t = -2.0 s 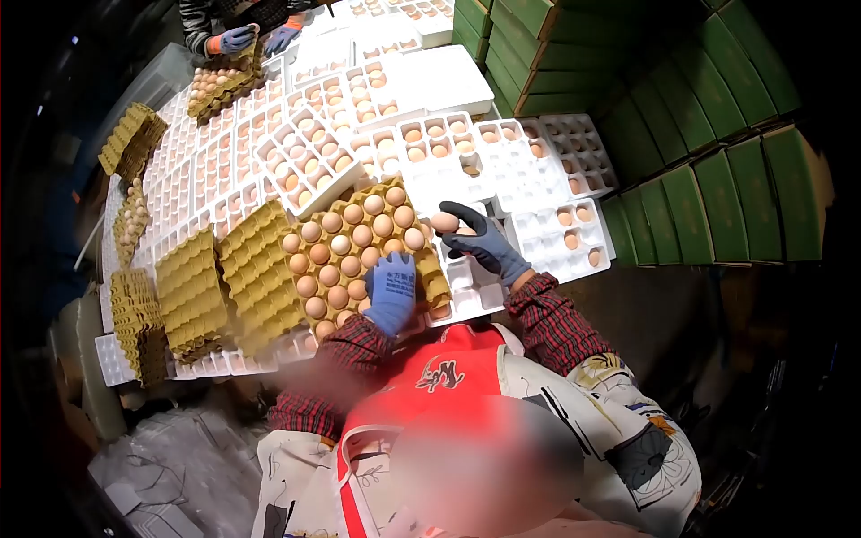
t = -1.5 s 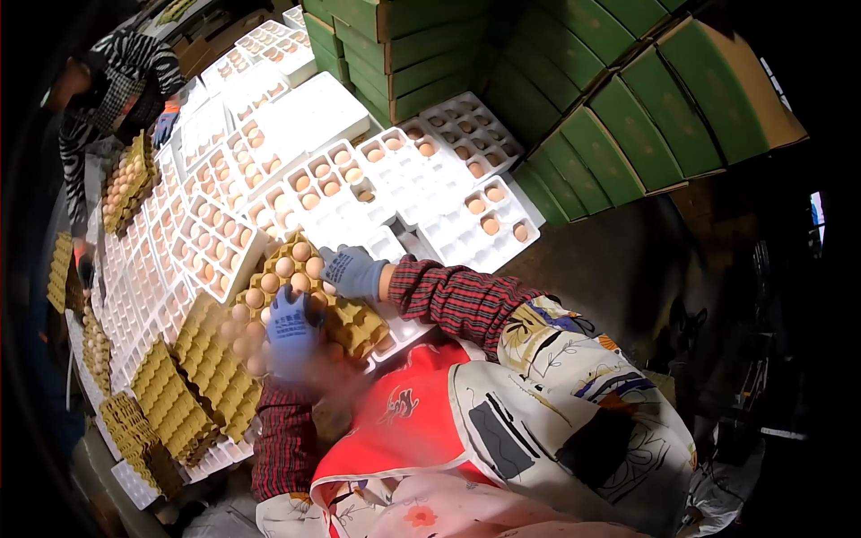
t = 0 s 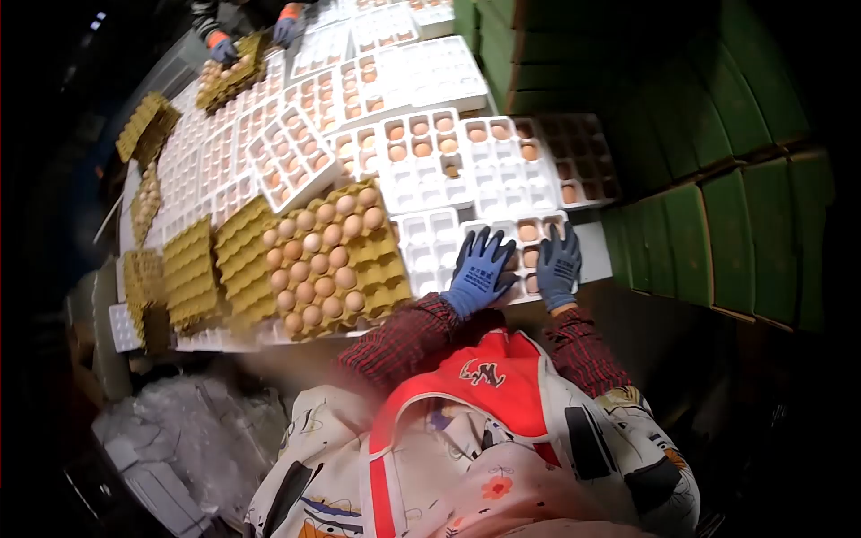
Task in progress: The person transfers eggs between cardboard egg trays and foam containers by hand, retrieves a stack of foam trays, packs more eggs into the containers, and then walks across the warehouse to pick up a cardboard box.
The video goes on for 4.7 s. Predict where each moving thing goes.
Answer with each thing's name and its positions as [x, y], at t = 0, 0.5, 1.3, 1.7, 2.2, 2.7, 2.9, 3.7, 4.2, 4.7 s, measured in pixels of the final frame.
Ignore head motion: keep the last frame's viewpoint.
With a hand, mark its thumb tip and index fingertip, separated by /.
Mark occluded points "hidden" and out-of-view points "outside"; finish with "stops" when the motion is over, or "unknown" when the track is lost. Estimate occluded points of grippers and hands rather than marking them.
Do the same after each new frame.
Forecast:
handful of brown eggs: [554, 242] [526, 260] [526, 260] [526, 260] hidden hidden hidden hidden hidden hidden
handful of brown eggs: hidden hidden [267, 269] [298, 254] [390, 233] [486, 162] [475, 141] [467, 174] [467, 174] hidden
handful of brown eggs: hidden hidden hidden hidden hidden hidden hidden [380, 185] [366, 190] [483, 171]
handful of brown eggs: hidden hidden hidden hidden hidden hidden hidden [301, 217] [308, 216] [370, 196]
left hand: [508, 275]/[508, 244] [338, 319]/[336, 304] [271, 283]/[282, 256] [307, 263]/[312, 254] [393, 245]/[384, 226] [496, 176]/[500, 160] [496, 155]/[490, 133] [299, 218]/[307, 207] [301, 227]/[310, 205] [318, 210]/[320, 204]
right hand: [541, 243]/[552, 225] [351, 316]/[348, 297] [336, 261]/[331, 243] [341, 260]/[342, 248] [488, 237]/[493, 214] [510, 195]/[517, 174] [509, 195]/[518, 175] [368, 193]/[369, 181] [349, 201]/[347, 180] [472, 178]/[486, 159]

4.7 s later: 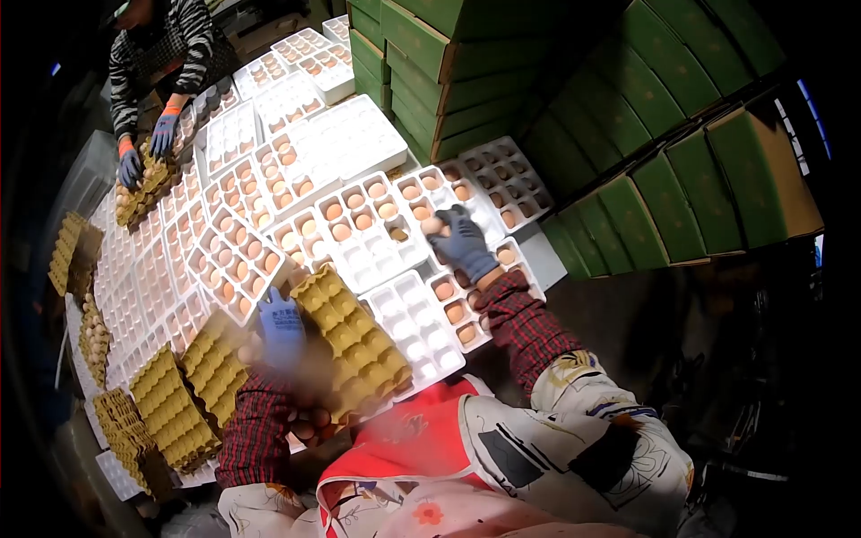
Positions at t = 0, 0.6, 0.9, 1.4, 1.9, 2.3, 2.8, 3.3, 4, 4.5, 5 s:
cardboard egg tray: [330, 350] [330, 350] [330, 350] [330, 350] [330, 350] [319, 355] [378, 307] [474, 244] stops
handful of brown eggs: [336, 284] [392, 245] [390, 243] [442, 194] [431, 204] [424, 212] hidden hidden hidden hidden hidden
handful of brown eggs: hidden hidden hidden hidden hidden hidden hidden hidden [462, 280] [431, 242] [422, 302]
handful of brown eggs: hidden hidden hidden hidden hidden hidden hidden hidden [480, 256] [450, 247] [444, 297]
left hand: [286, 312]/[285, 305] [408, 265]/[402, 249] [406, 259]/[398, 246] [449, 196]/[442, 182] [462, 219]/[449, 205] [287, 383]/[268, 385] [354, 379]/[343, 370] [464, 308]/[445, 285] [451, 286]/[442, 269] [435, 267]/[427, 255] [422, 373]/[415, 356]
right hand: [425, 236]/[432, 214] [442, 236]/[438, 220] [425, 212]/[422, 206] [579, 322]/[578, 314] [531, 309]/[533, 302] [370, 339]/[367, 311] [446, 267]/[446, 253] [510, 247]/[511, 222] [482, 263]/[473, 244] [462, 248]/[452, 237] [442, 359]/[431, 348]

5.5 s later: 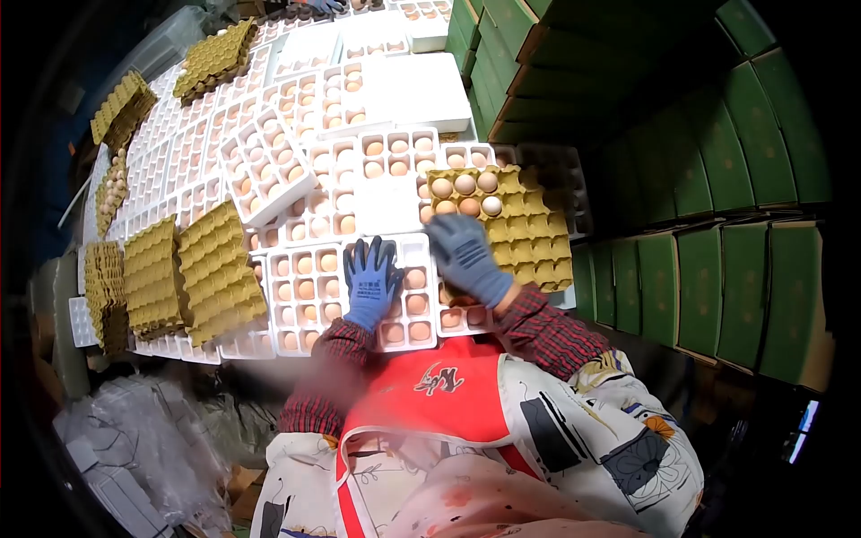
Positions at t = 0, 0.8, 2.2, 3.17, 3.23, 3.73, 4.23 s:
cardboard egg tray: [498, 231] [498, 231] [498, 231] [198, 251] [170, 265] [160, 270] [180, 278]
left hand: [398, 271]/[391, 245] [470, 219]/[471, 202] [376, 178]/[371, 160] [155, 295]/[143, 276] [133, 296]/[123, 278] [130, 283]/[126, 276] [185, 362]/[193, 348]
right hand: [435, 252]/[430, 230] [492, 179]/[488, 166] [382, 187]/[382, 170] [271, 223]/[271, 226] [220, 245]/[224, 250] [181, 260]/[185, 259] [173, 205]/[180, 203]

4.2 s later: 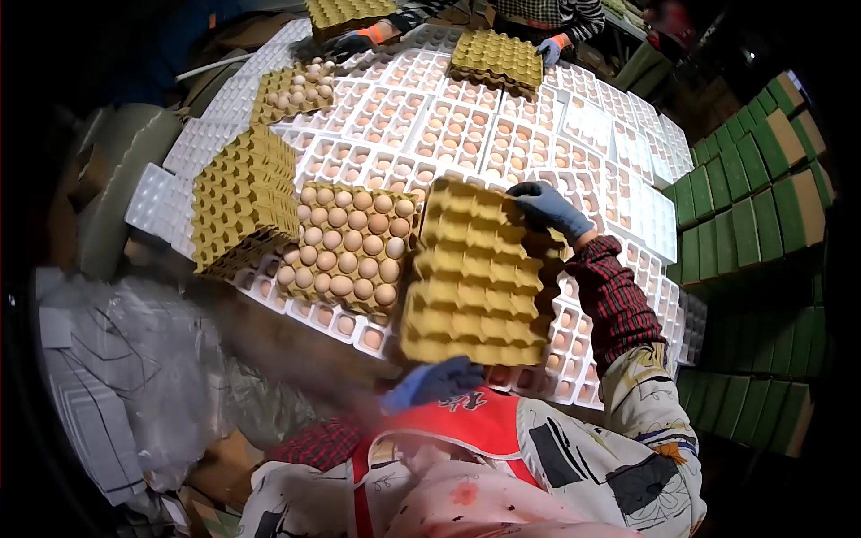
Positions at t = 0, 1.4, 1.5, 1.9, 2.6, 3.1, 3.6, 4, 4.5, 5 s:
stack of empty cardboard egg trays: [245, 202] [223, 191] [225, 191] [252, 211] [337, 98] [380, 104] stops
cardboard tray full of eggs: [347, 249] [347, 249] [347, 249] [347, 249] [347, 249] [347, 249] [352, 246] [405, 258] [618, 338] hidden
left hand: [455, 375]/[470, 362] [180, 264]/[195, 251] [163, 247]/[162, 232] [192, 252]/[207, 242] [251, 140]/[248, 112] [249, 246]/[259, 239] [296, 237]/[301, 232] [323, 269]/[325, 248] [605, 341]/[601, 333] [363, 302]/[365, 293]
right hand: [511, 197]/[504, 197] [233, 189]/[258, 159] [229, 185]/[254, 158] [279, 209]/[277, 191] [381, 110]/[383, 100] [417, 255]/[426, 247] [388, 250]/[397, 254] [460, 290]/[470, 278] [650, 356]/[644, 353] [558, 256]/[576, 241]

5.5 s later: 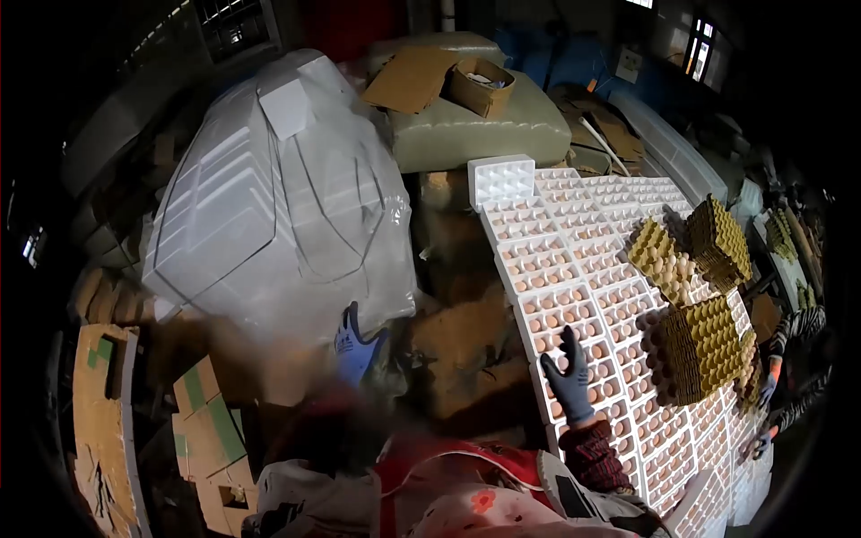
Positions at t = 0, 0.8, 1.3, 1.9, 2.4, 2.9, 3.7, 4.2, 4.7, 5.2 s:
brown cardboard sheet: [410, 78] [403, 75] [431, 56] [435, 56] [435, 56] [435, 56] [435, 56] hidden hidden hidden
clear plastic wrapping: [336, 215] [329, 154] [333, 154] [342, 164] [373, 246] stops
stack of white foam trays: [285, 108] [285, 108] [285, 108] [285, 108] [285, 108] [311, 140] [303, 137] [289, 108] [431, 218] [666, 447]
left hand: [383, 330]/[353, 302] [400, 195]/[371, 165] [389, 215]/[397, 216] [376, 232]/[387, 228] [300, 185]/[310, 185] [331, 208]/[332, 206] [319, 218]/[323, 221] [316, 224]/[318, 227] unknown
right hand: [542, 359]/[568, 328] [421, 83]/[425, 90] [437, 70]/[433, 71] [355, 169]/[350, 160] [390, 170]/[385, 178] [297, 80]/[305, 82] [302, 71]/[313, 62] [303, 7]/[312, 6] unknown

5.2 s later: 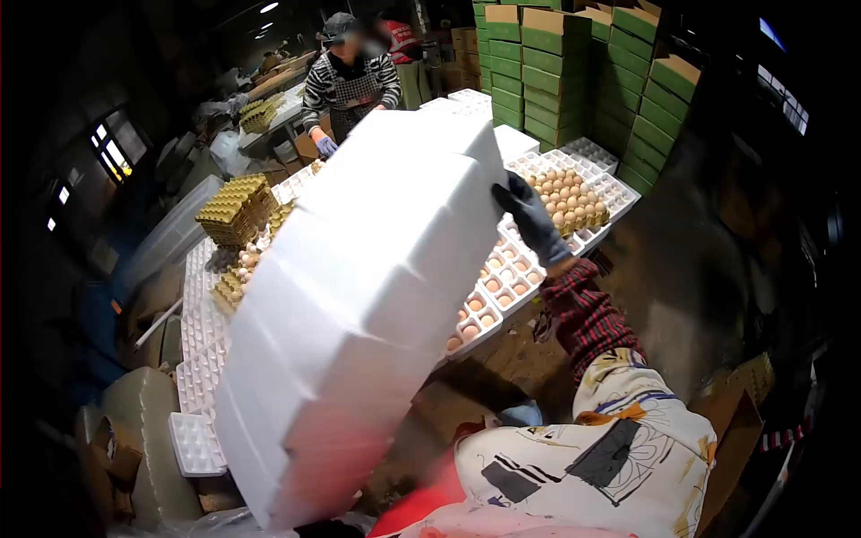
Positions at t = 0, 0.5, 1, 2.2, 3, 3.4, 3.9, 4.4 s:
stack of white foam trays: [363, 296] [423, 227] [416, 166] stops
white foam egg tray: hidden hidden [413, 249] [463, 296] [443, 270] stops
white foam egg tray: hidden hidden [406, 222] [437, 159] [510, 245] [489, 240] stops
handful of brown eggs: hidden hidden hidden hidden hidden [570, 192] [559, 175] [543, 172]
left hand: [354, 416]/[348, 405] [388, 315]/[375, 316] [410, 263]/[376, 276] [472, 305]/[445, 307] [498, 225]/[487, 216] [549, 223]/[547, 216] [541, 218]/[540, 209] [531, 204]/[530, 198]
right hand: [491, 189]/[484, 174] [516, 135]/[512, 124] [448, 207]/[458, 192] [496, 151]/[485, 148] [564, 224]/[557, 213] [567, 198]/[564, 190] [560, 180]/[552, 175] [545, 172]/[541, 170]

